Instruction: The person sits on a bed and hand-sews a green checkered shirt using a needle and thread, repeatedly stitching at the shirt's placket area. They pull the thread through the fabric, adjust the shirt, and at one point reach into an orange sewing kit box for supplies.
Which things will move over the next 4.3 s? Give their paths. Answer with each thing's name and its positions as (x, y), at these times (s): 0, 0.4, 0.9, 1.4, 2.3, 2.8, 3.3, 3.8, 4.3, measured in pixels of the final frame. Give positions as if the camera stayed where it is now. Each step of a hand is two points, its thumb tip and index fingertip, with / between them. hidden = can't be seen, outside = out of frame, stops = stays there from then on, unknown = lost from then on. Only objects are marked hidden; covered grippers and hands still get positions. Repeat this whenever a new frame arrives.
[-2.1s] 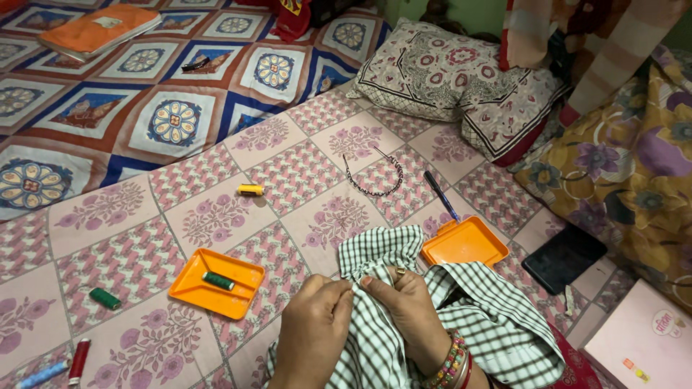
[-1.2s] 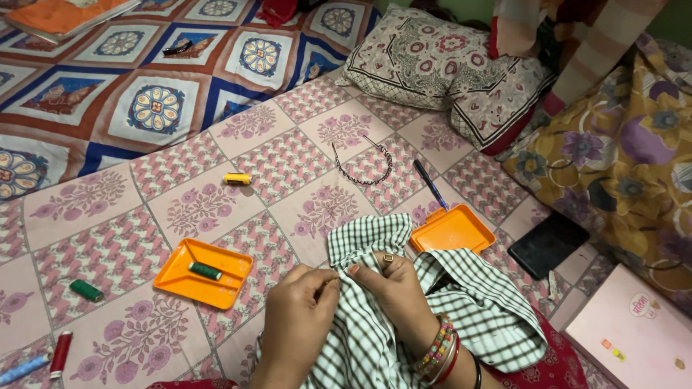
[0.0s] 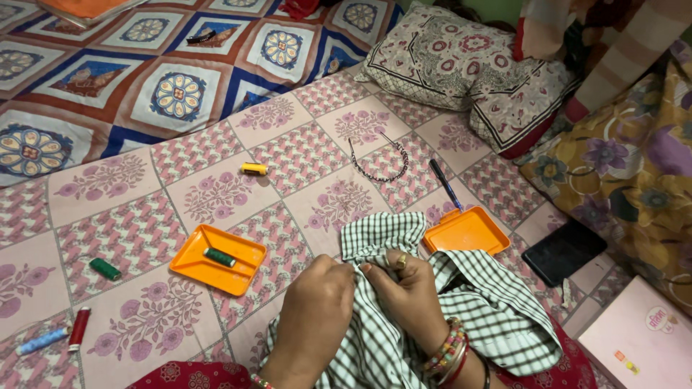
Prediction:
green and white checkered shirt: (411, 305) (408, 305) (407, 306) (408, 307) (409, 310) (395, 335) (379, 381) outside outside
sewing needle with thread: (356, 268) (354, 267) (355, 266) (356, 264) (359, 263) (364, 282) (338, 304) hidden hidden
left hand: (349, 280)/(347, 280) (347, 279)/(347, 276) (347, 272)/(348, 266) (350, 270)/(350, 264) (351, 270)/(354, 262) (361, 292)/(359, 283) (326, 308)/(333, 296) outside outside
right hand: (364, 265)/(380, 282) (365, 270)/(363, 261) (370, 272)/(361, 259) (371, 268)/(366, 260) (376, 270)/(371, 262) (384, 272)/(383, 278) (386, 299)/(376, 302) (373, 339)/(366, 352) outside

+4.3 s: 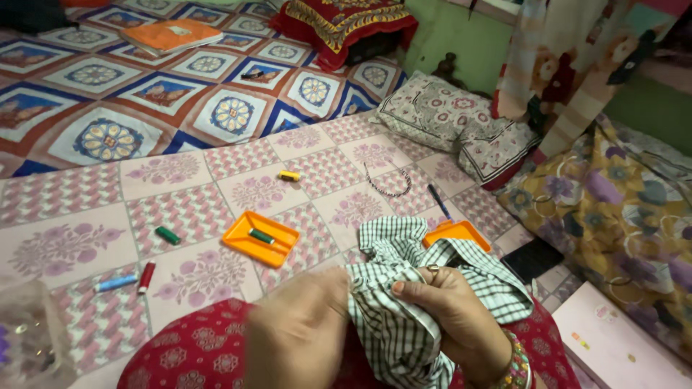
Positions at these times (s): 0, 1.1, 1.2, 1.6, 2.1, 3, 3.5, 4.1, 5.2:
sewing needle with thread: hidden (378, 320) (377, 319) (369, 315) (377, 319) (375, 317) (382, 314) hidden (393, 297)
left hand: (343, 283)/(339, 279) (374, 335)/(372, 319) (373, 334)/(372, 318) (365, 326)/(361, 313) (373, 332)/(371, 316) (373, 334)/(371, 316) (376, 327)/(375, 312) (379, 324)/(381, 297) (389, 304)/(384, 294)
right hand: (398, 284)/(398, 293) (396, 307)/(396, 317) (395, 309)/(394, 317) (396, 308)/(394, 316) (397, 311)/(393, 315) (396, 316)/(392, 319) (395, 317)/(397, 323) (399, 320)/(402, 312) (403, 298)/(400, 290)

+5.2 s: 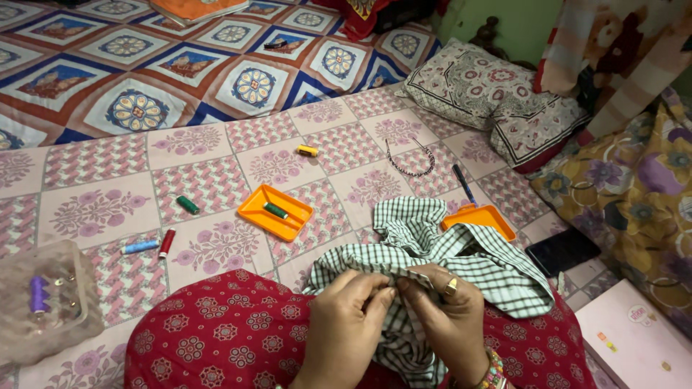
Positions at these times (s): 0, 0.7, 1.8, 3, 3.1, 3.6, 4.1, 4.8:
sewing needle with thread: (394, 285) (390, 280) (408, 255) (382, 267) (379, 260) (359, 243) (363, 245) (369, 243)
left hand: (389, 292)/(384, 282) (382, 288)/(383, 278) (395, 263)/(404, 254) (381, 272)/(383, 273) (377, 263)/(379, 264) (358, 247)/(358, 244) (360, 247)/(368, 245) (369, 243)/(371, 248)
right hand: (406, 285)/(403, 277) (430, 263)/(406, 272) (415, 260)/(410, 255) (386, 275)/(385, 268) (382, 265)/(382, 260) (364, 248)/(363, 243) (368, 250)/(369, 246) (378, 257)/(368, 245)

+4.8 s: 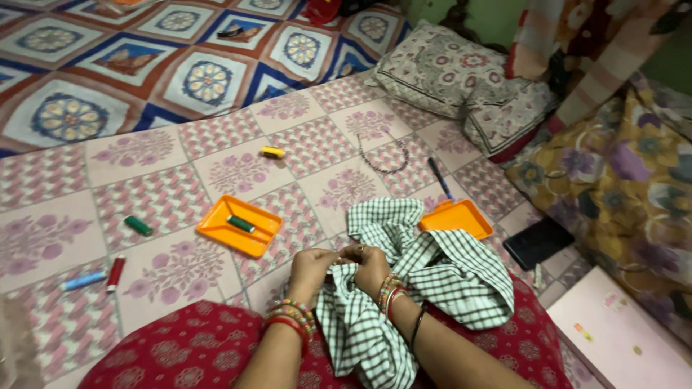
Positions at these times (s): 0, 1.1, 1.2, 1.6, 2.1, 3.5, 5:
green and white checkered shirt: (396, 284) (394, 269) (401, 268) (401, 265) (394, 269) stops
orange sewing box lid with handle: (456, 219) (456, 219) (456, 219) (454, 228) (327, 149) (319, 230) (319, 230)
sewing needle with thread: (339, 256) hidden hidden hidden hidden hidden (326, 238)
left hand: (340, 256)/(342, 261) (342, 188)/(338, 184) (396, 178)/(392, 177) (428, 206)/(427, 208) (308, 163)/(312, 140) (327, 247)/(337, 238) (325, 237)/(325, 240)
right hand: (352, 267)/(340, 256) (370, 242)/(369, 237) (369, 243)/(368, 239) (369, 245)/(367, 240) (369, 244)/(368, 239) (345, 244)/(346, 238) (329, 244)/(332, 238)

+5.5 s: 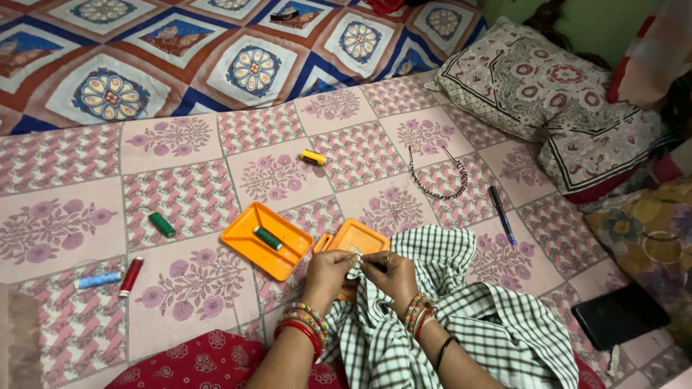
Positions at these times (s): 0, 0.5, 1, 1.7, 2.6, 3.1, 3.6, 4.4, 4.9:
green and white checkered shirt: (432, 313) (434, 313) (433, 313) (445, 370) outside outside outside stops
sewing needle with thread: (358, 258) (360, 260) (360, 257) (374, 297) (370, 323) (361, 326) (370, 316) stops
left hand: (355, 259)/(360, 259) (358, 260)/(354, 264) (357, 254)/(354, 254) (363, 302)/(369, 297) (358, 331)/(359, 315) (351, 325)/(349, 321) (361, 317)/(364, 307) (355, 311)/(356, 301) (349, 306)/(356, 294)
right hand: (364, 266)/(367, 260) (366, 269)/(367, 263) (371, 265)/(368, 261) (384, 316)/(379, 312) (373, 305)/(369, 308) (369, 304)/(369, 311) (377, 307)/(375, 308) (370, 302)/(370, 306) (365, 297)/(367, 305)

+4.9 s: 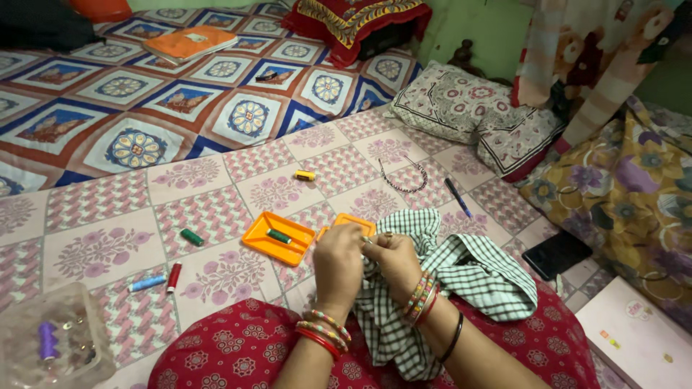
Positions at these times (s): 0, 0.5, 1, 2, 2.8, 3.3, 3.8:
sewing needle with thread: (364, 239) (368, 247) (364, 250) (370, 244) (373, 246) (330, 198) hidden
left hand: (352, 234)/(355, 225) (362, 249)/(366, 239) (355, 239)/(356, 235) (361, 239)/(361, 234) (368, 249)/(369, 240) (332, 212)/(332, 206) (232, 186)/(230, 178)
right hand: (361, 245)/(364, 251) (367, 254)/(366, 258) (363, 258)/(368, 261) (369, 254)/(370, 255) (372, 253)/(380, 263) (376, 277)/(377, 281) (385, 253)/(381, 253)

